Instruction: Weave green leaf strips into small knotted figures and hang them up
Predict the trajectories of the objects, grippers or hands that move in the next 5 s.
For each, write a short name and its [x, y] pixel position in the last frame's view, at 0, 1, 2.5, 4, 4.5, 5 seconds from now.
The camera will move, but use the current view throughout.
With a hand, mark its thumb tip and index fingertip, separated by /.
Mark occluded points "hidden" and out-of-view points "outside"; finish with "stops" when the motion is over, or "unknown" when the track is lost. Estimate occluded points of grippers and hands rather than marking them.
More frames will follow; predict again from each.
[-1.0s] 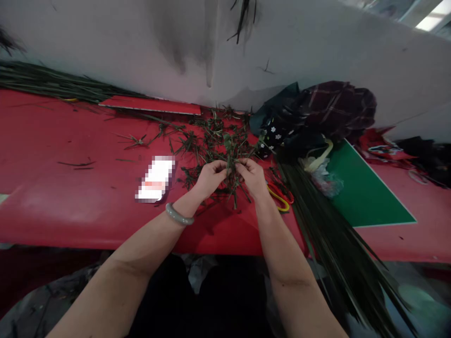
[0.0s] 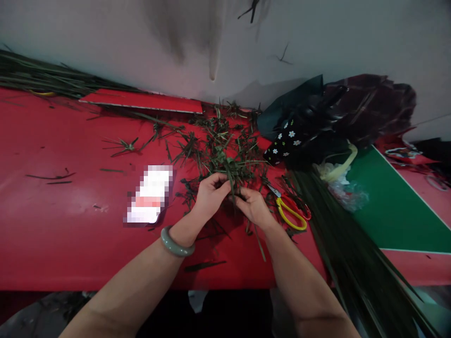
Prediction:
bunch of woven green leaf figures with stems: [228, 169] [250, 171] [234, 167] [224, 156] [166, 116] [165, 122]
small knotted dark green leaf figure: hidden hidden hidden hidden [225, 175] [264, 118]
left hand: [232, 182]/[231, 184] [244, 195]/[241, 196] [228, 183]/[226, 188] [229, 183]/[231, 188] [191, 160]/[195, 163] [190, 159]/[194, 163]
right hand: [231, 198]/[233, 200] [245, 184]/[243, 191] [250, 186]/[238, 186] [256, 181]/[248, 174] [227, 183]/[222, 162] [250, 117]/[251, 117]

